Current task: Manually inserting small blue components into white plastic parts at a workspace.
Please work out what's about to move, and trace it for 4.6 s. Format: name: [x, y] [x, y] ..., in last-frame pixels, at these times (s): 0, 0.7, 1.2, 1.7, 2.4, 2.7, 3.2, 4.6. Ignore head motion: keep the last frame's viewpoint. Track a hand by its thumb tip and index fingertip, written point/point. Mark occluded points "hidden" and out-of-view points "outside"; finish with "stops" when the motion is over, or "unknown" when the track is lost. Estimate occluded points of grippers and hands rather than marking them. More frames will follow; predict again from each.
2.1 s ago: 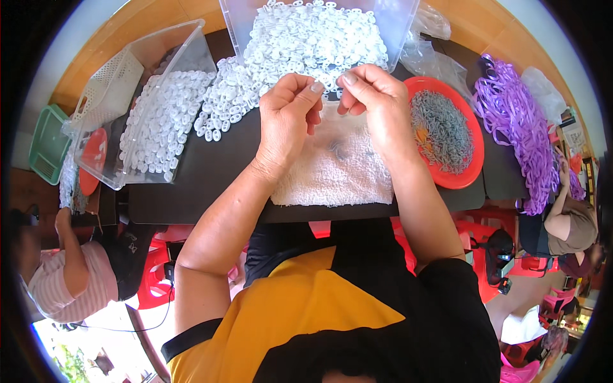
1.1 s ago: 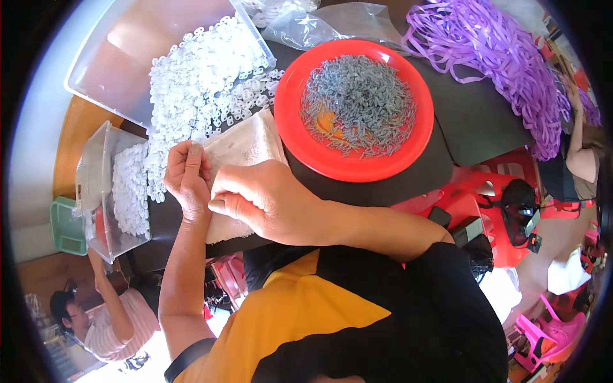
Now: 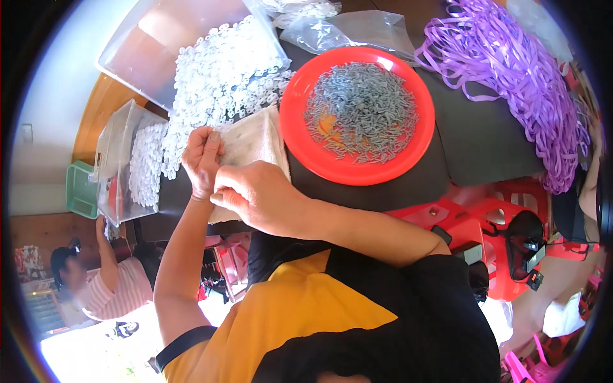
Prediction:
white oval plastic part: hidden hidden [211, 109] [212, 112] [204, 132] [198, 140] [191, 137] [211, 118]
left hand: [214, 135]/[216, 135] [220, 128]/[223, 129] [205, 115]/[214, 119] [207, 117]/[216, 119] [209, 136]/[203, 122] [204, 145]/[197, 134] [196, 138]/[194, 135] [206, 124]/[217, 124]
right hand: [216, 197]/[225, 191] [241, 166]/[250, 163] [205, 106]/[214, 106] [210, 107]/[215, 113] [202, 122]/[210, 133] [199, 129]/[208, 140] [195, 135]/[199, 142] [210, 112]/[217, 116]

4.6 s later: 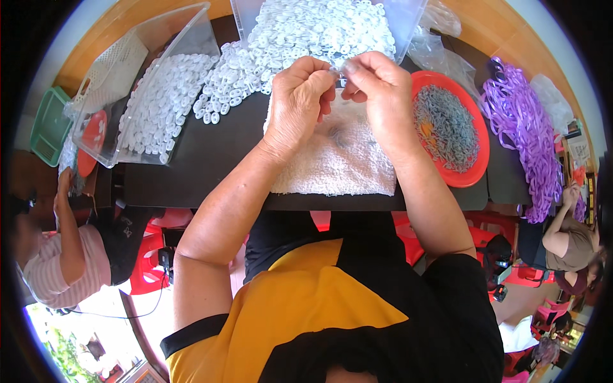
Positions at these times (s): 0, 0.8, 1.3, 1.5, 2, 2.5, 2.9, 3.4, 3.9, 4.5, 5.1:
white oval plastic part: [340, 69] [349, 61] [347, 62] [344, 64] [337, 65] [341, 63] [341, 63] [338, 65] [337, 62] [345, 83] [348, 110]
left hand: [331, 72]/[334, 78] [335, 66]/[336, 75] [337, 69]/[334, 76] [337, 69]/[336, 75] [333, 71]/[332, 77] [335, 68]/[333, 76] [338, 69]/[337, 75] [335, 70]/[333, 77] [331, 64]/[335, 75] [303, 55]/[308, 64] [329, 66]/[331, 75]
right hand: [348, 63]/[347, 71] [356, 58]/[352, 62] [354, 58]/[352, 64] [350, 60]/[348, 66] [343, 64]/[342, 71] [349, 61]/[345, 65] [347, 61]/[345, 66] [343, 61]/[343, 74] [344, 61]/[343, 67] [349, 78]/[350, 82] [407, 314]/[373, 324]

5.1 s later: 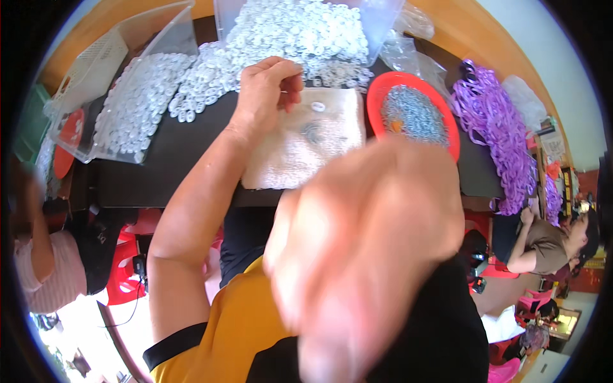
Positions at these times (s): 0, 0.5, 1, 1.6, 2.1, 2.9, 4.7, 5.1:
left hand: [295, 68]/[296, 76] [288, 67]/[290, 75] [297, 69]/[299, 76] [285, 66]/[287, 73] [286, 68]/[287, 76] [285, 66]/[286, 74] [264, 57]/[268, 61] [264, 60]/[267, 63]
right hand: [383, 281]/[348, 289] [331, 350]/[317, 350] [317, 66]/[314, 64] [316, 85]/[316, 83] [327, 69]/[327, 67] [323, 52]/[323, 47] [316, 84]/[306, 84] [296, 99]/[293, 101]

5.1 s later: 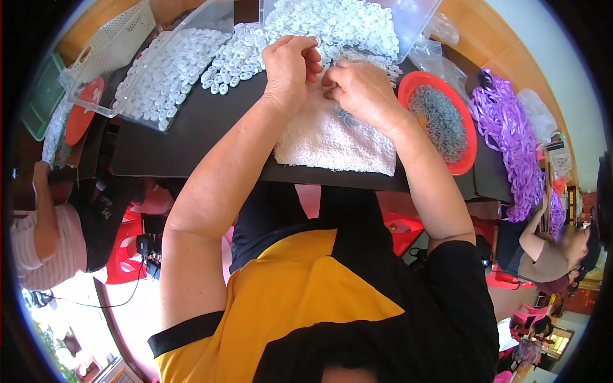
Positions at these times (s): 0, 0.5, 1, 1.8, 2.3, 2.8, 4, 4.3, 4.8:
white oval plastic part: hidden hidden hidden [368, 52] [367, 54] [360, 53] [364, 52] [358, 58] [356, 64]
left hand: [312, 43]/[315, 46] [319, 42]/[326, 45] [323, 37]/[331, 40] [348, 52]/[348, 58] [350, 57]/[349, 61] [352, 58]/[351, 64] [359, 56]/[355, 52] [367, 66]/[362, 52] [367, 73]/[357, 59]
right hand: [338, 85]/[334, 86] [331, 81]/[322, 71] [321, 80]/[320, 76] [375, 50]/[366, 51] [374, 51]/[366, 52] [369, 51]/[360, 55] [375, 49]/[370, 61] [371, 53]/[364, 67] [369, 57]/[361, 73]

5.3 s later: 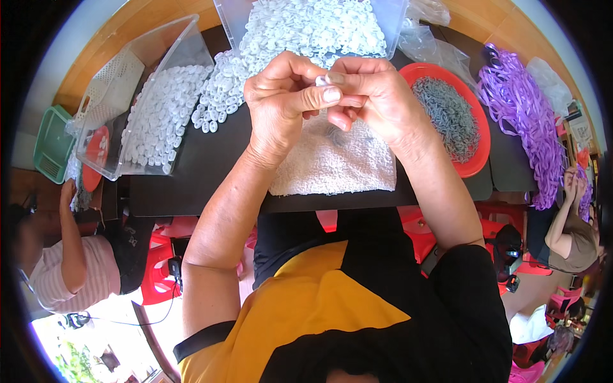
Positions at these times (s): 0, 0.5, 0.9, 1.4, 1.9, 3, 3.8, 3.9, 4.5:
white oval plastic part: [323, 81] [327, 81] [321, 78] [334, 72] [330, 77] [338, 75] [343, 72] [340, 73] [335, 73]
left hand: [339, 88]/[320, 80] [343, 89]/[328, 74] [339, 84]/[321, 77] [339, 82]/[330, 66] [340, 88]/[331, 74] [347, 86]/[334, 71] [341, 83]/[331, 69] stops
right hand: [336, 73]/[335, 92] [339, 68]/[336, 87] [334, 73]/[334, 91] [343, 60]/[340, 75] [340, 67]/[339, 84] [346, 62]/[343, 75] [349, 61]/[350, 75] [348, 61]/[349, 76] [345, 61]/[341, 77]

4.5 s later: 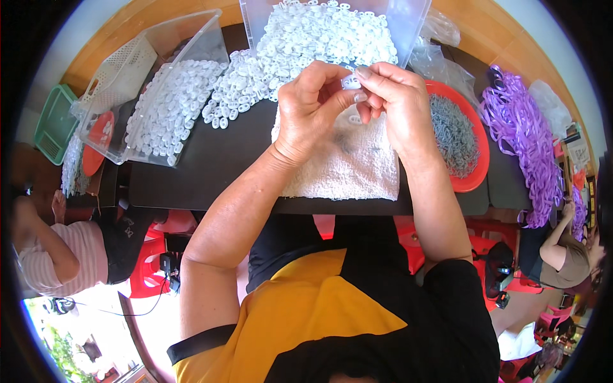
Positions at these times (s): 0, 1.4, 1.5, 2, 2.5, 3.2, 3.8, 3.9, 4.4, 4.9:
white oval plastic part: [351, 82] hidden hidden hidden [346, 85] hidden hidden hidden [339, 87] [343, 90]
left hand: [357, 95]/[345, 78] [341, 113]/[347, 109] [339, 112]/[345, 108] [343, 104]/[344, 102] [338, 83]/[340, 90] [310, 85]/[307, 82] [311, 81]/[307, 76] [318, 80]/[315, 77] [338, 100]/[335, 78] [341, 99]/[337, 91]
right hand: [362, 71]/[357, 86] [380, 54]/[377, 71] [378, 56]/[373, 70] [371, 62]/[366, 72] [348, 88]/[340, 78] [348, 105]/[350, 102] [346, 99]/[346, 95] [347, 89]/[347, 88] [347, 81]/[348, 79] [346, 82]/[347, 77]

